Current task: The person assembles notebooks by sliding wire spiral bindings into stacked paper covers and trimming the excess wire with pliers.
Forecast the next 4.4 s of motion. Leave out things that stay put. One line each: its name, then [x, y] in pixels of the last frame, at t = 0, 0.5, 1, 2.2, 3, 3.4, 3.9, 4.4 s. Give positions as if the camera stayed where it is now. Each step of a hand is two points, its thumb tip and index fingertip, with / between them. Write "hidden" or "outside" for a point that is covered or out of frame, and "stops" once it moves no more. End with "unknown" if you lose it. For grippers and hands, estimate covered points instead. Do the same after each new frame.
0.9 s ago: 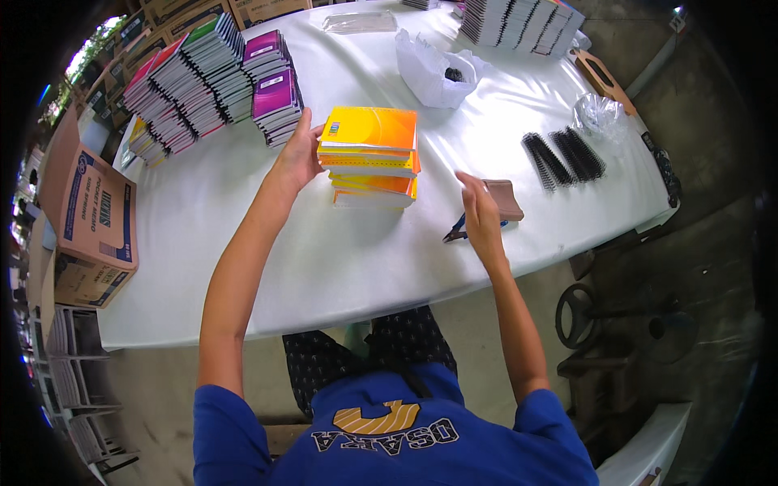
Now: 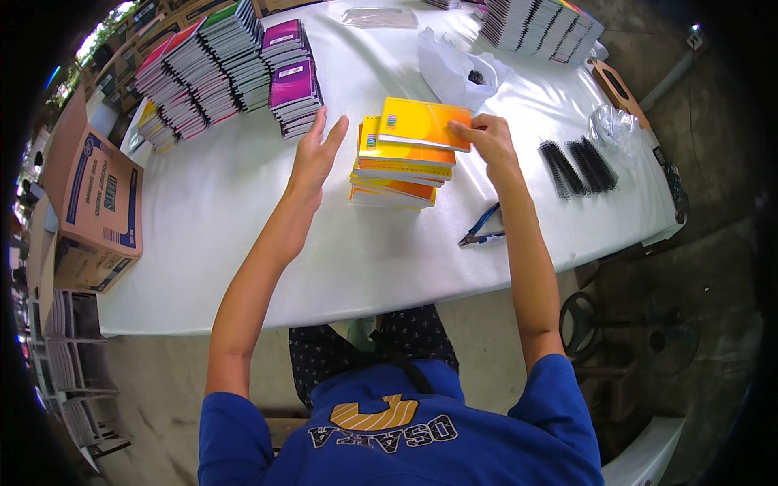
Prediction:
yellow-orange notebook: [424, 124] [354, 261] [352, 277] [349, 260] [344, 264] [344, 262] [347, 272] [326, 277]
black wire spiral: hidden hidden hidden [412, 240] [406, 251] [399, 252] [412, 268] [400, 272]
brown rubbing pad: [515, 207] [515, 207] [515, 207] [515, 207] [515, 207] [515, 207] [515, 207] [498, 201]
left hand: [352, 117]/[324, 111] [365, 270]/[350, 207] [353, 286]/[360, 248] [366, 258]/[372, 218] [361, 262]/[374, 226] [369, 267]/[379, 233] [365, 284]/[377, 259] [335, 288]/[344, 249]
right hand: [452, 125]/[461, 132] [367, 262]/[366, 257] [426, 237]/[422, 223] [408, 245]/[398, 232] [403, 255]/[392, 249] [393, 259]/[393, 245] [461, 228]/[465, 224] [504, 228]/[496, 203]

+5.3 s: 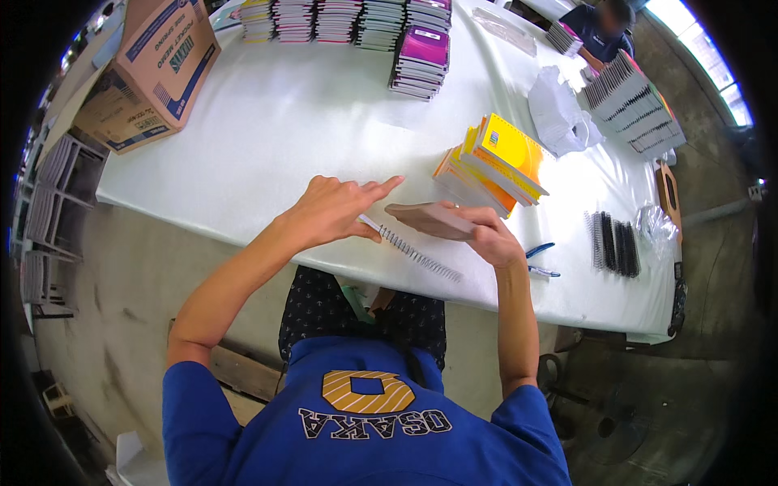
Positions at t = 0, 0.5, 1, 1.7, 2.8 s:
yellow-orange notebook: [357, 220] [375, 214] [382, 215] [398, 185] [391, 194]
black wire spiral: [419, 255] [412, 225] [394, 213] [403, 184] [407, 198]
brown rubbing pad: [429, 220] [399, 205] [385, 187] [577, 248] [580, 253]
blue-handled pliers: [535, 261] [535, 261] [535, 261] [535, 261] [429, 249]
left hand: [377, 241]/[402, 174] [374, 216]/[364, 142] [370, 211]/[353, 145] [386, 211]/[394, 173] [373, 213]/[396, 184]
right hand: [436, 242]/[417, 225] [427, 209]/[409, 199] [406, 195]/[393, 189] [549, 265]/[562, 243] [423, 262]/[423, 252]

